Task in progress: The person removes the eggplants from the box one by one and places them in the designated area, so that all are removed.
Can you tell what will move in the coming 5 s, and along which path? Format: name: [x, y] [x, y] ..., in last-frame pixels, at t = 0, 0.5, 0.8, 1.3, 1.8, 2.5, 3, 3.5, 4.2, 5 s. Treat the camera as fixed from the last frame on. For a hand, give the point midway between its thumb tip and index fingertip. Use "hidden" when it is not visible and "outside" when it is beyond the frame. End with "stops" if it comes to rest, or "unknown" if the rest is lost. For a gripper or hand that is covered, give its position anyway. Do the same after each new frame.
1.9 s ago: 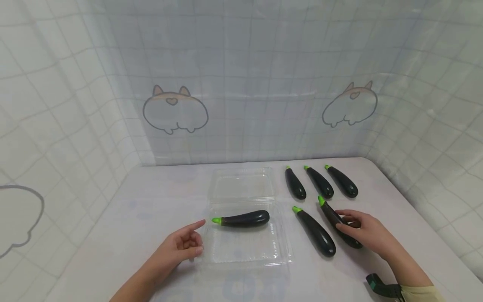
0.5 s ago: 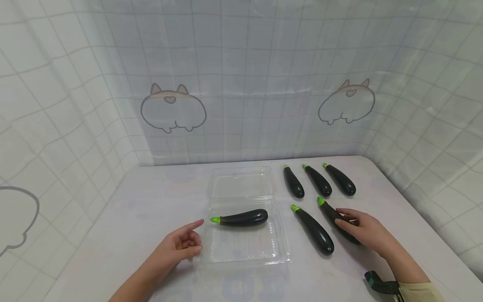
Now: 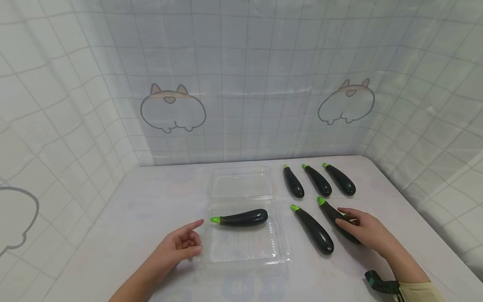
right hand: [332, 217] [333, 217] [334, 216] [338, 213] [333, 195] [299, 187] [275, 192] [258, 202] [240, 216] [234, 226]

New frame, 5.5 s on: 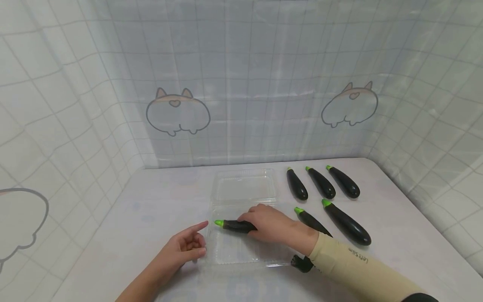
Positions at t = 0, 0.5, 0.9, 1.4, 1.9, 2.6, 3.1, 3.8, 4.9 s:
dark eggplant with green stem: [245, 226] [247, 218] [255, 207] [271, 199] [290, 196] [322, 198] [338, 200] [362, 204] [368, 215]
right hand: [237, 231] [239, 221] [248, 211] [266, 204] [286, 200] [318, 202] [334, 205] [358, 205] [365, 217]

